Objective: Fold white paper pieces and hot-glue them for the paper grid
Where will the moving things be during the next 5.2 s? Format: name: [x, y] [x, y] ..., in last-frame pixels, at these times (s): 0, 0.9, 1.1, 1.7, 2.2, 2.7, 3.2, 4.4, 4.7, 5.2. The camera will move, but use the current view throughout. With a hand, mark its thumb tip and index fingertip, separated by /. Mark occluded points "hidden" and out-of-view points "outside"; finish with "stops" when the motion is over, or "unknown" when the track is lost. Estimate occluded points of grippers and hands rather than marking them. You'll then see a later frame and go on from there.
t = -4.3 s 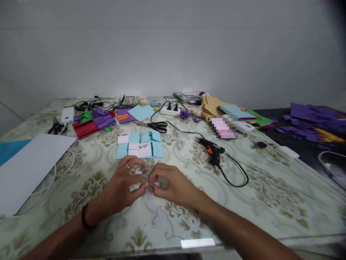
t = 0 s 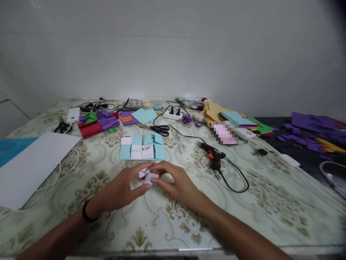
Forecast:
small folded white paper piece: [148, 176] [148, 182] [146, 183] [149, 183] [153, 178] [150, 173] [150, 174] [149, 176] [150, 178] [152, 174]
left hand: [150, 185]/[153, 163] [150, 177]/[146, 187] [146, 177]/[143, 190] [153, 184]/[151, 185] [149, 176]/[145, 174] [145, 173]/[139, 182] [145, 174]/[143, 172] [144, 182]/[143, 186] [152, 180]/[148, 189] [149, 176]/[142, 188]
right hand: [152, 180]/[149, 171] [150, 177]/[154, 179] [148, 188]/[148, 177] [154, 174]/[151, 180] [155, 172]/[151, 163] [151, 177]/[151, 173] [153, 172]/[154, 176] [150, 182]/[149, 168] [151, 180]/[152, 182] [152, 174]/[159, 181]

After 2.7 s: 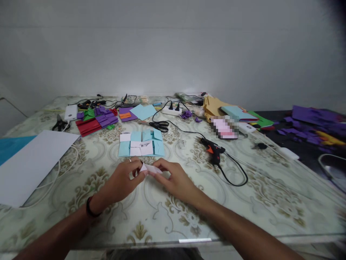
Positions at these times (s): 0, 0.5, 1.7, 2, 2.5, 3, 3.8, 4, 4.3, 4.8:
left hand: [145, 170]/[139, 179] [144, 171]/[143, 169] [144, 178]/[142, 182] [151, 176]/[148, 185] [149, 172]/[142, 185] [145, 165]/[143, 172] [145, 169]/[147, 160] [141, 166]/[147, 161] [142, 167]/[147, 163] [141, 162]/[143, 165]
right hand: [150, 173]/[150, 169] [152, 168]/[153, 172] [149, 178]/[148, 165] [150, 176]/[151, 178] [151, 170]/[159, 176] [153, 165]/[154, 166] [155, 161]/[158, 165] [157, 159]/[160, 163] [156, 161]/[157, 163] [153, 163]/[156, 151]

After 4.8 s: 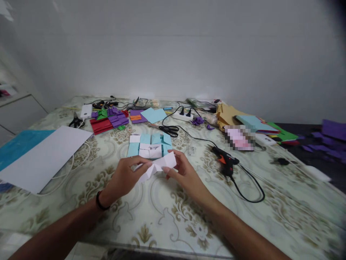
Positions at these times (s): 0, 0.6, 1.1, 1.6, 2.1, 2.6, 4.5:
small folded white paper piece: [157, 165] [162, 169] [161, 173] [156, 173] [151, 168] [148, 167] [153, 175]
left hand: [151, 164]/[152, 167] [148, 165]/[151, 161] [151, 162]/[144, 164] [151, 159]/[150, 165] [152, 164]/[151, 155] [150, 164]/[146, 158] [153, 171]/[150, 174]
right hand: [163, 166]/[166, 155] [165, 170]/[167, 169] [165, 173]/[164, 175] [162, 179]/[157, 184] [157, 186]/[152, 167] [164, 175]/[157, 168] [164, 174]/[161, 172]

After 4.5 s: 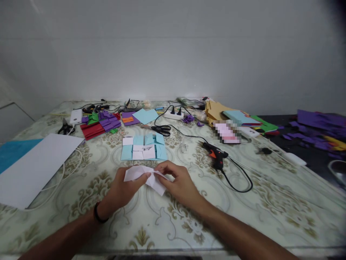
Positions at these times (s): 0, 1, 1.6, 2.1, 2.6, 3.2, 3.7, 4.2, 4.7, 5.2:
small folded white paper piece: [147, 177] [155, 176] [152, 200] [144, 184] [145, 186] [146, 185] [145, 183] [147, 180] [151, 168] [155, 103]
left hand: [147, 172]/[144, 175] [130, 162]/[157, 175] [155, 189]/[145, 194] [148, 172]/[146, 178] [150, 171]/[146, 182] [149, 177]/[141, 185] [148, 173]/[141, 183] [152, 177]/[152, 174] [151, 167]/[150, 170] [155, 85]/[156, 91]
right hand: [157, 175]/[155, 173] [166, 170]/[160, 167] [158, 180]/[152, 173] [160, 171]/[151, 170] [155, 179]/[151, 178] [156, 178]/[153, 175] [158, 178]/[156, 180] [157, 175]/[154, 177] [158, 166]/[163, 151] [156, 67]/[154, 86]

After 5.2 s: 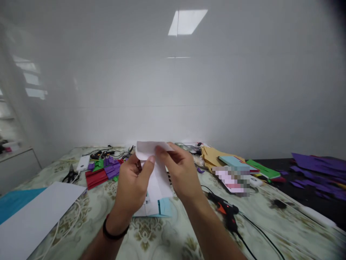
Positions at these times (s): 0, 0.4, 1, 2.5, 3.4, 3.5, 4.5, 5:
left hand: [156, 157]/[156, 157] [153, 155]/[152, 152] [144, 161]/[149, 153] [155, 158]/[151, 149] [149, 156]/[139, 145] [150, 156]/[140, 145] [156, 160]/[146, 147] [153, 163]/[159, 149]
right hand: [156, 149]/[155, 156] [162, 152]/[161, 154] [166, 156]/[163, 144] [161, 155]/[162, 143] [236, 138]/[201, 174] [237, 137]/[203, 171] [207, 133]/[191, 158] [167, 147]/[158, 159]

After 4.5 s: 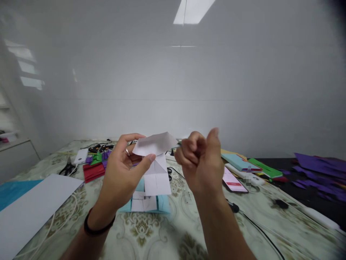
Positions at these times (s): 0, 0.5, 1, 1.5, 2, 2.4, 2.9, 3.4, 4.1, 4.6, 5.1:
small folded white paper piece: [156, 160] [156, 165] [156, 168] [158, 169] [156, 168] [154, 167] [154, 170] [148, 171] [145, 171] [143, 169] [148, 175]
left hand: [156, 155]/[145, 139] [152, 157]/[159, 143] [152, 161]/[158, 155] [153, 154]/[154, 150] [152, 149]/[151, 151] [150, 151]/[149, 152] [155, 157]/[153, 148] [148, 149]/[146, 154] [148, 150]/[148, 153] [143, 148]/[146, 160] [147, 151]/[147, 167]
right hand: [217, 123]/[195, 153] [168, 140]/[158, 153] [163, 146]/[161, 157] [162, 147]/[161, 155] [157, 150]/[159, 151] [159, 151]/[160, 150] [157, 152]/[157, 156] [156, 153]/[157, 158] [155, 152]/[158, 158] [155, 153]/[155, 156] [153, 152]/[155, 157]

